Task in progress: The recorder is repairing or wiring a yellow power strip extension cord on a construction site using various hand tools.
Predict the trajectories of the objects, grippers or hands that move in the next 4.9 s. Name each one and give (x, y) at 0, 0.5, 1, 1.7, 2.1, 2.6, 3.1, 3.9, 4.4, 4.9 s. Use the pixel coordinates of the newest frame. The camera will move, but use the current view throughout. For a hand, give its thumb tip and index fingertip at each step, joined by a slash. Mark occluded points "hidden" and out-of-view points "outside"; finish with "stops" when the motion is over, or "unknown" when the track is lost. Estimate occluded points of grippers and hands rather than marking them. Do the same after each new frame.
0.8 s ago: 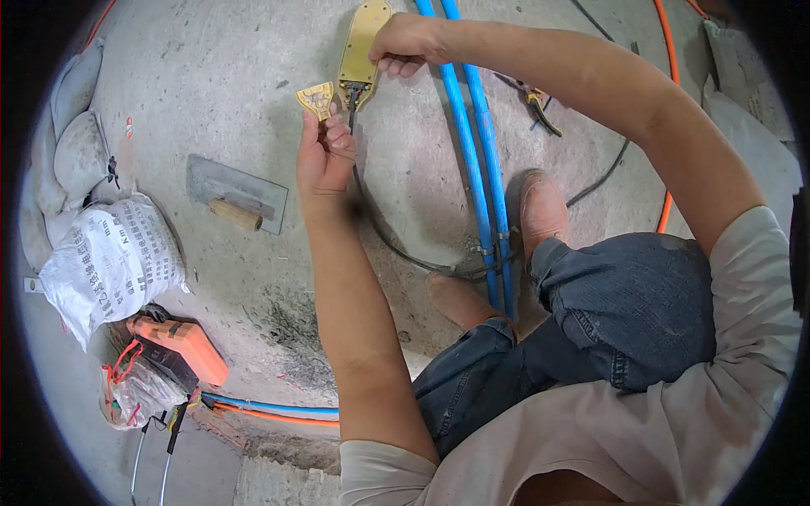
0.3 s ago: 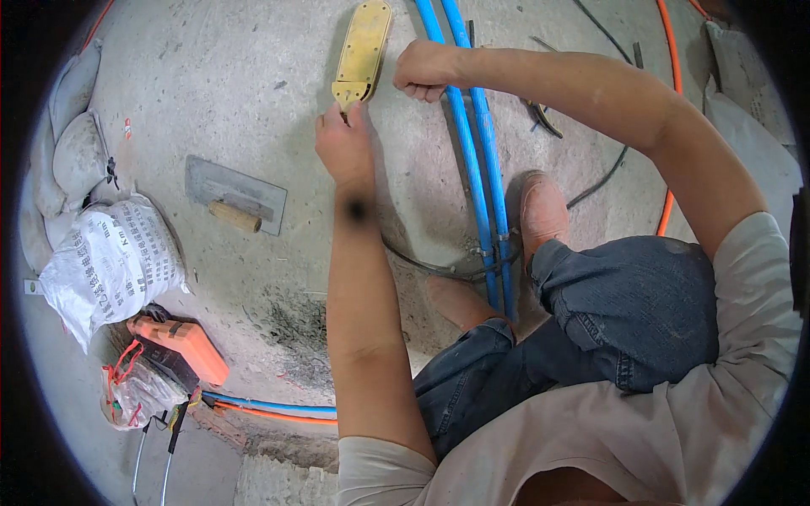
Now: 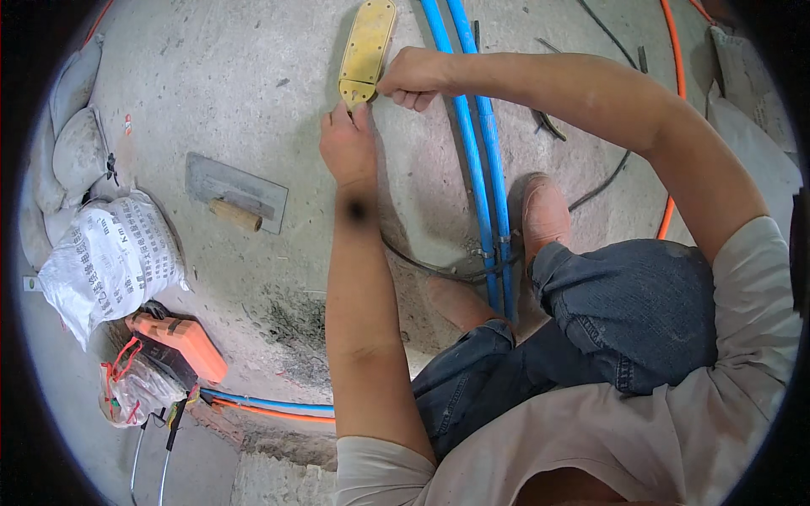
yellow power strip with black cord: (367, 49) (369, 51) (371, 54) (390, 32) (402, 26) (383, 60) (341, 83) (333, 74) (358, 75) (329, 85)
small yellow plastic cover: (357, 92) (357, 94) (362, 98) (396, 83) (407, 81) (404, 93) hidden hidden hidden hidden
green-handled screwdriver: (552, 48) (552, 48) (552, 48) (552, 48) (552, 48) (552, 48) (552, 48) (541, 65) (510, 26) (500, 66)
left hand: (361, 106)/(348, 107) (362, 103)/(348, 107) (354, 96)/(358, 101) (392, 95)/(408, 93) (403, 96)/(422, 98) (375, 76)/(405, 77) (337, 88)/(363, 85) (356, 83)/(363, 75) (373, 82)/(393, 76) (345, 85)/(363, 77)
right hand: (380, 92)/(391, 96) (360, 88)/(373, 96) (363, 84)/(367, 87) (391, 77)/(398, 83) (405, 71)/(416, 80) (413, 73)/(432, 92) (548, 135)/(548, 91) (554, 107)/(549, 94) (436, 83)/(437, 37) (451, 104)/(445, 50)

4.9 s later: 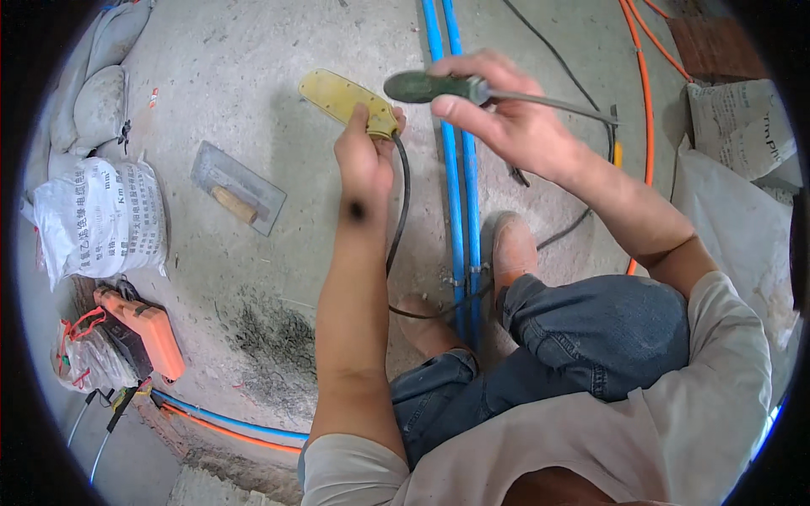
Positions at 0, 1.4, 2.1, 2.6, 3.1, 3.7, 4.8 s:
yellow power strip with black cord: (347, 101) (329, 145) (331, 143) (329, 148) (329, 144) (330, 144) (314, 109)
green-handled screwdriver: (483, 92) (418, 120) (406, 147) (421, 146) (556, 100) (548, 110) (548, 110)
left hand: (360, 104)/(375, 102) (360, 151)/(353, 171) (361, 143)/(359, 164) (360, 145)/(358, 166) (350, 158)/(354, 173) (371, 153)/(369, 163) (331, 160)/(322, 135)
right hand: (444, 114)/(446, 76) (394, 128)/(382, 129) (391, 146)/(382, 143) (411, 146)/(400, 137) (559, 112)/(550, 94) (459, 136)/(442, 121) (497, 278)/(479, 264)

